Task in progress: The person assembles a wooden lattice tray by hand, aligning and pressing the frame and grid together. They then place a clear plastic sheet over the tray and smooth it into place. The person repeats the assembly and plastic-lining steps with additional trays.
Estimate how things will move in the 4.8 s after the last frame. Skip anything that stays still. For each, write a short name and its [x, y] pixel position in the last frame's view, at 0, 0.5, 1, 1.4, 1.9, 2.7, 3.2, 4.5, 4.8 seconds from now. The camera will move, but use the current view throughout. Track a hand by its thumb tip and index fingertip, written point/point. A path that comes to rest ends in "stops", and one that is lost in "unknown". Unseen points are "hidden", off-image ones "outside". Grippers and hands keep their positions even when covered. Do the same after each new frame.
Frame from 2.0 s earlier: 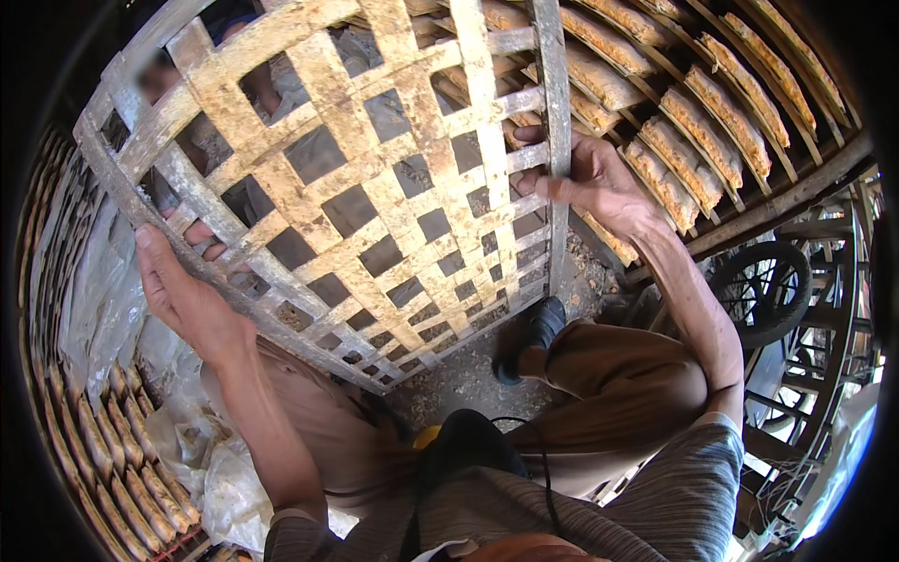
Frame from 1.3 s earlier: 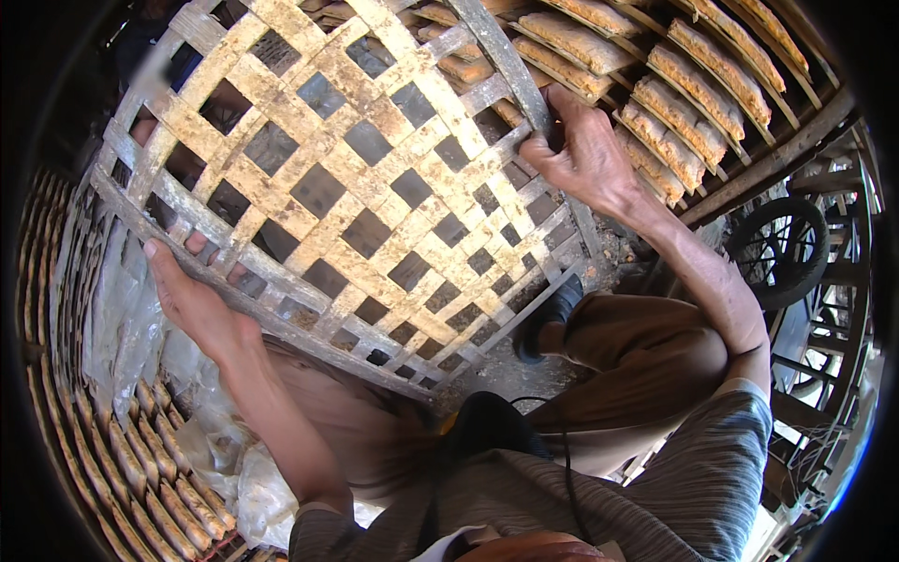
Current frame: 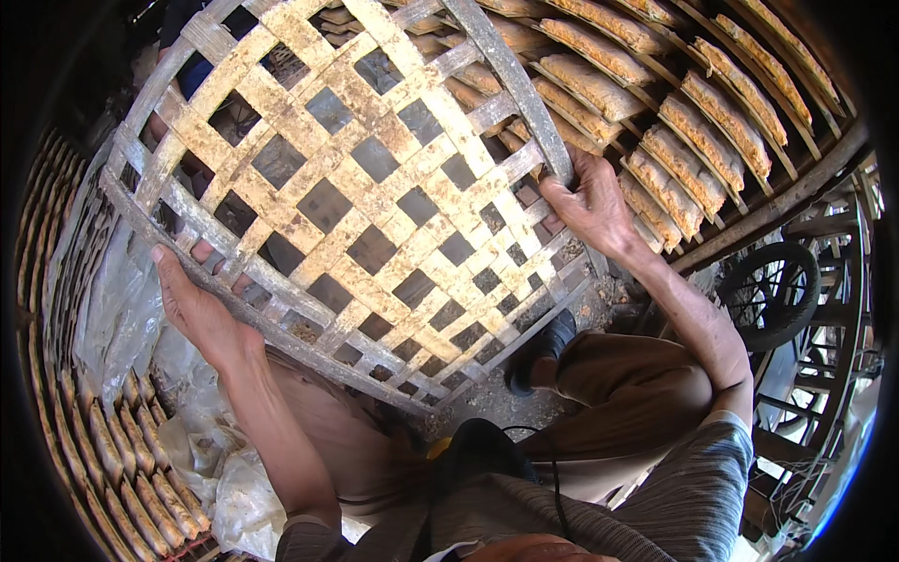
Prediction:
woven bamboo lattice tray: [358, 201] [356, 201] [335, 206] [372, 179] [365, 133] [369, 197] [375, 185] [388, 205] [388, 204]
left hand: [156, 248]/[181, 233] [150, 254]/[169, 236] [153, 250]/[181, 231] [197, 219]/[218, 194] [246, 230]/[269, 230] [216, 229]/[246, 229] [205, 231]/[237, 238] [237, 224]/[271, 229] [245, 220]/[275, 236]
right hand: [541, 182]/[545, 174] [561, 172]/[542, 164] [549, 167]/[564, 135] [601, 123]/[603, 160] [574, 122]/[551, 149] [593, 132]/[558, 157] [568, 160]/[526, 171] [567, 193]/[570, 159] [570, 222]/[550, 201]

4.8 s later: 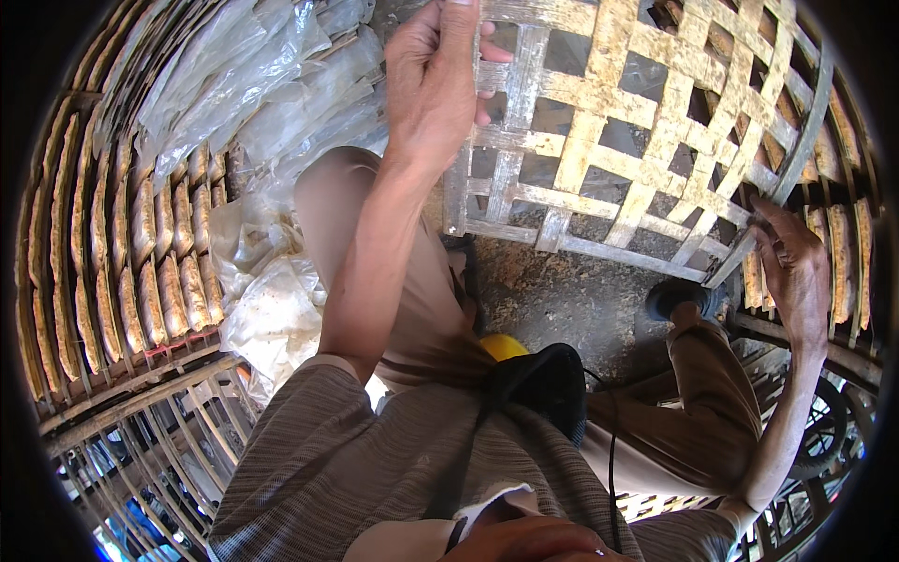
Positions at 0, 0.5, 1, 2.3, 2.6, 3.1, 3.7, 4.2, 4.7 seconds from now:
woven bamboo lattice tray: [639, 84] [647, 77] [629, 61] [667, 90] [670, 49] [606, 38] [626, 128] [619, 254] [656, 126]
left hand: [456, 1]/[483, 38] outside/[483, 30] outside/[455, 30] [489, 13]/[509, 55] [540, 38]/[564, 76] [514, 51]/[528, 73] [572, 86]/[556, 94] [596, 146]/[607, 157] outside
right hand: [764, 230]/[762, 198] [764, 219]/[770, 217] [753, 238]/[768, 246] [765, 200]/[778, 176] [678, 182]/[666, 175] [630, 158]/[636, 181] [682, 168]/[685, 106] [704, 242]/[716, 197] [784, 202]/[785, 191]

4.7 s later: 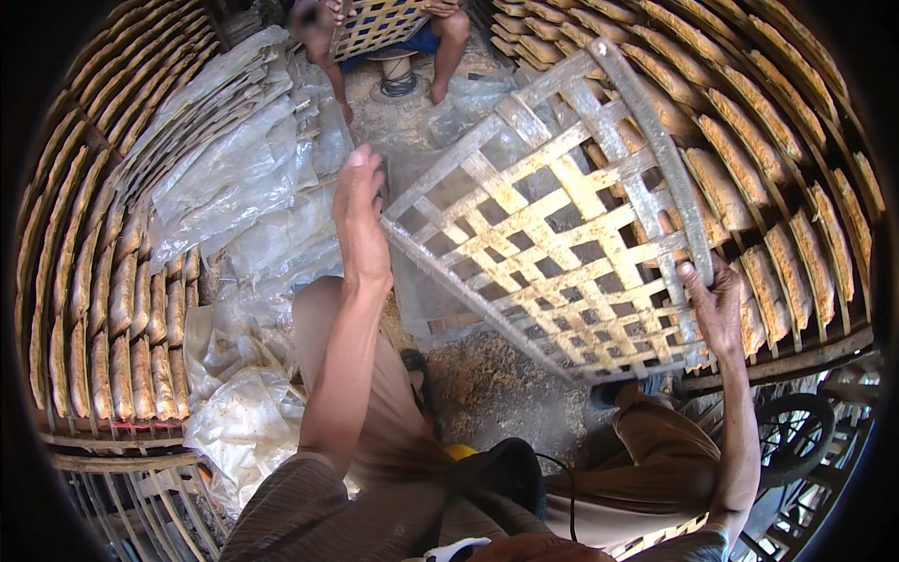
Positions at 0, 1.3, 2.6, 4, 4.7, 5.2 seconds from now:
woven bamboo lattice tray: [569, 246] [587, 272] [597, 324] [587, 294] [593, 302] [610, 303]
left hand: [362, 157]/[363, 150] [467, 213]/[487, 230] [548, 271]/[552, 274] [514, 230]/[517, 239] [529, 248]/[530, 256] [545, 268]/[540, 273]
right hand: [681, 270]/[685, 260] [665, 292]/[656, 274] [609, 255]/[592, 272] [570, 322]/[561, 325] [580, 275]/[580, 274] [598, 258]/[583, 252]

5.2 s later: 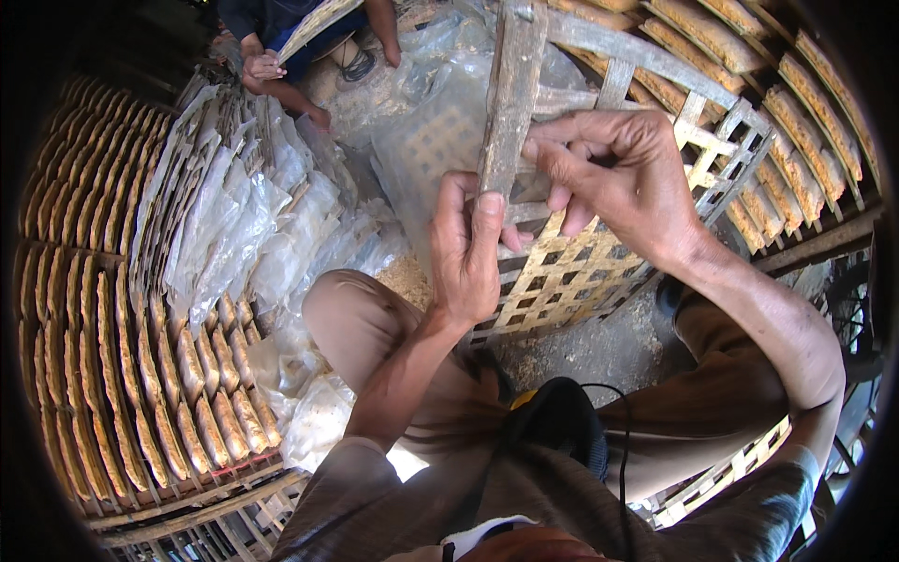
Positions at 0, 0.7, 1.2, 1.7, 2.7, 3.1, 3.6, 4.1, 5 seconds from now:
woven bamboo lattice tray: [590, 204] [574, 188] [602, 205] [558, 187] [566, 171] [579, 139] [605, 150] [596, 215] [560, 178]
left hand: [489, 192]/[499, 197] [461, 188]/[474, 191] [501, 203]/[504, 203] [435, 178]/[460, 181] [380, 156]/[401, 130] [404, 151]/[443, 144] [461, 175]/[487, 179] [474, 183]/[490, 188] [409, 161]/[437, 168]
right hand: [541, 155]/[524, 154] [552, 119]/[542, 85] [578, 113]/[566, 116] [579, 133]/[588, 161] [743, 99]/[730, 94] [752, 95]/[739, 85] [546, 160]/[530, 141] [518, 177]/[517, 187] [549, 213]/[583, 236]

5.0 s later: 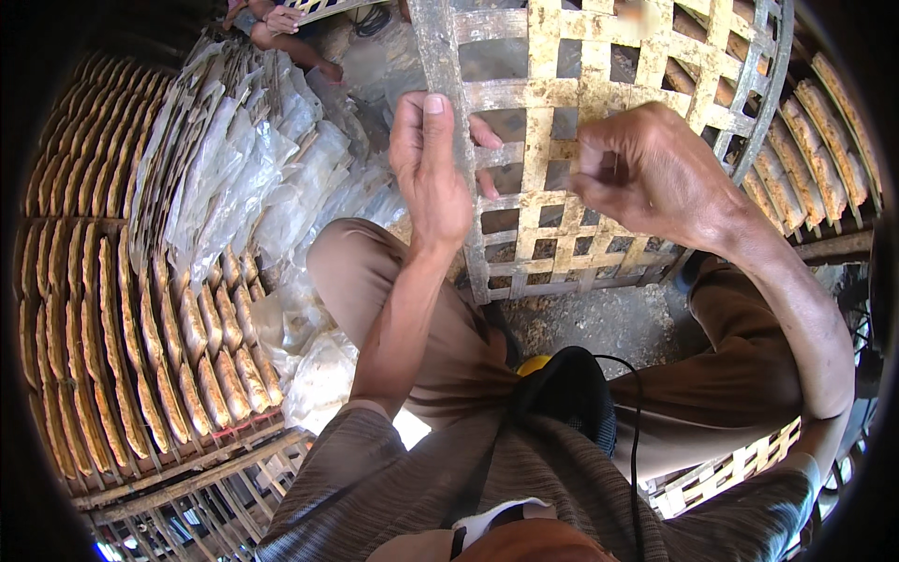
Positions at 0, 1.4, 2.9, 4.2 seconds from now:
woven bamboo lattice tray: [597, 126] [615, 113] [646, 101] [619, 141]
left hand: [433, 95]/[464, 105] [416, 92]/[445, 78] [505, 148]/[494, 98] [486, 112]/[511, 139]
right hand: [582, 163]/[617, 190] [790, 91]/[772, 80] [822, 102]/[804, 85] [550, 175]/[534, 172]

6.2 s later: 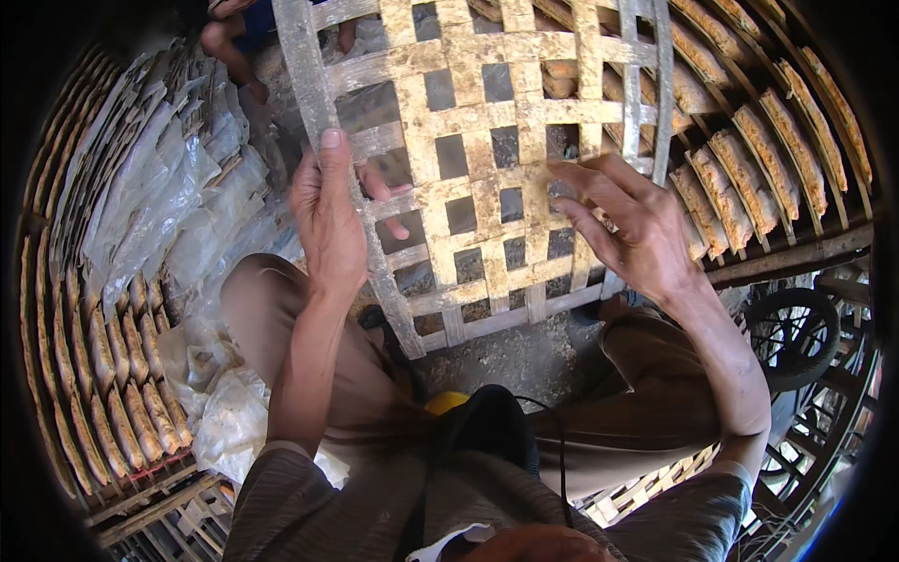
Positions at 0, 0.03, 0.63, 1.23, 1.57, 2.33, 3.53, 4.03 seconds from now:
woven bamboo lattice tray: [492, 155] [493, 156] [496, 147] [507, 105] [511, 81] [540, 80] [469, 140] [471, 132]
left hand: [327, 132]/[370, 146] [331, 134]/[374, 149] [334, 136]/[378, 141] [346, 146]/[389, 140] [349, 151]/[382, 139] [318, 152]/[360, 170] [279, 122]/[320, 131] [272, 128]/[322, 136]
right hand: [573, 203]/[569, 166] [559, 205]/[552, 172] [553, 190]/[549, 174] [555, 196]/[554, 192] [559, 196]/[579, 199] [725, 109]/[758, 91] [633, 160]/[625, 120] [633, 175]/[628, 145]

